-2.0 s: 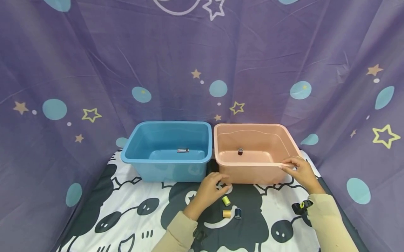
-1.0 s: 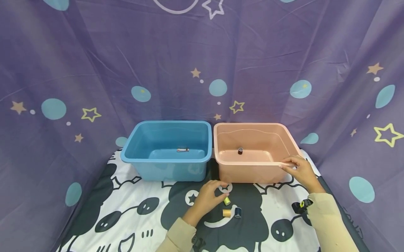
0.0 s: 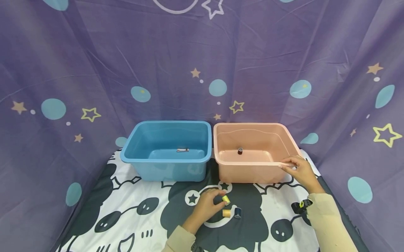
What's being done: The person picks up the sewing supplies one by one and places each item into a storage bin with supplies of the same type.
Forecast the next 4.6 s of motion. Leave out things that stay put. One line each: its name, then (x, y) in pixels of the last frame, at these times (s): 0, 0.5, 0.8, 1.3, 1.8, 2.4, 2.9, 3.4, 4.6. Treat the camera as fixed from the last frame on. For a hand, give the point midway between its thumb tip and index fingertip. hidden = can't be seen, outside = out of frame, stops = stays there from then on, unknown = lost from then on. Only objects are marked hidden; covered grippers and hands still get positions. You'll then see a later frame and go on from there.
left hand: (222, 198) (221, 201) (222, 203) (222, 206) (223, 210) stops

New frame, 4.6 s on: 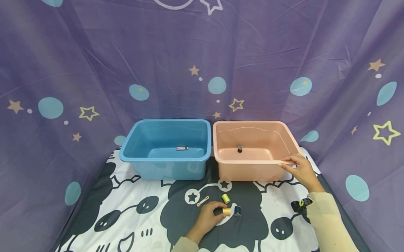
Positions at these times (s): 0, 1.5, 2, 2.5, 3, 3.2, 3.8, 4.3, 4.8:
orange thread spool: (227, 211) (226, 208) (226, 207) (227, 204) (225, 199) (224, 198) (225, 194) (225, 191) (226, 187)
left hand: (222, 211) (221, 208) (222, 206) (222, 204) (220, 199) (220, 198) (219, 193) (220, 191) (221, 187)

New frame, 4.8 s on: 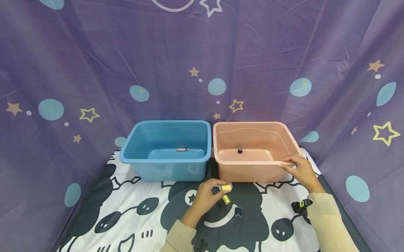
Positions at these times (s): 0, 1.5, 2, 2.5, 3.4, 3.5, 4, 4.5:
orange thread spool: (226, 188) (228, 178) (228, 173) (229, 171) (231, 167) (231, 167) (231, 163) (231, 161)
left hand: (221, 188) (223, 178) (223, 173) (223, 172) (224, 167) (225, 166) (226, 164) (226, 161)

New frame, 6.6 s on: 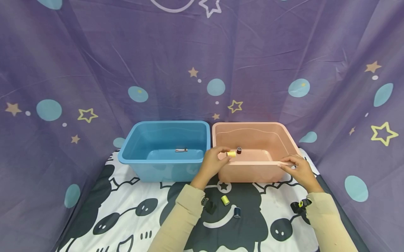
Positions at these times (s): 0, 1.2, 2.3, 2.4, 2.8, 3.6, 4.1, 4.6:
left hand: (226, 153) (226, 150) (226, 150) (226, 150) (226, 153) (222, 163) (221, 167) (221, 172)

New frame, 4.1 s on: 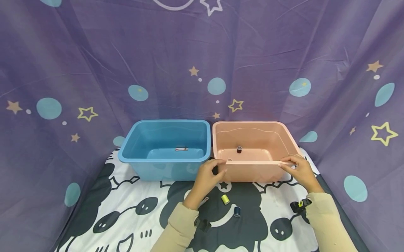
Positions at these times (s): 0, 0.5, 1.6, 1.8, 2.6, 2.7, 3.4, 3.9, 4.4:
left hand: (222, 166) (221, 171) (221, 185) (220, 187) (220, 191) (220, 191) (219, 194) stops

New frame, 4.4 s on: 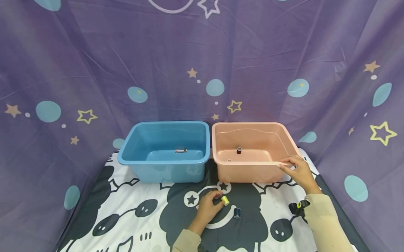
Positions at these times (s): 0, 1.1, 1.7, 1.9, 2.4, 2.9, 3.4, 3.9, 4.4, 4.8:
yellow-green thread spool: (225, 201) (224, 200) (225, 200) (225, 200) (225, 200) (225, 200) (224, 196) (224, 193) (225, 190) (225, 187)
left hand: (218, 198) (220, 201) (220, 201) (220, 201) (220, 201) (220, 200) (220, 197) (219, 194) (221, 191) (221, 189)

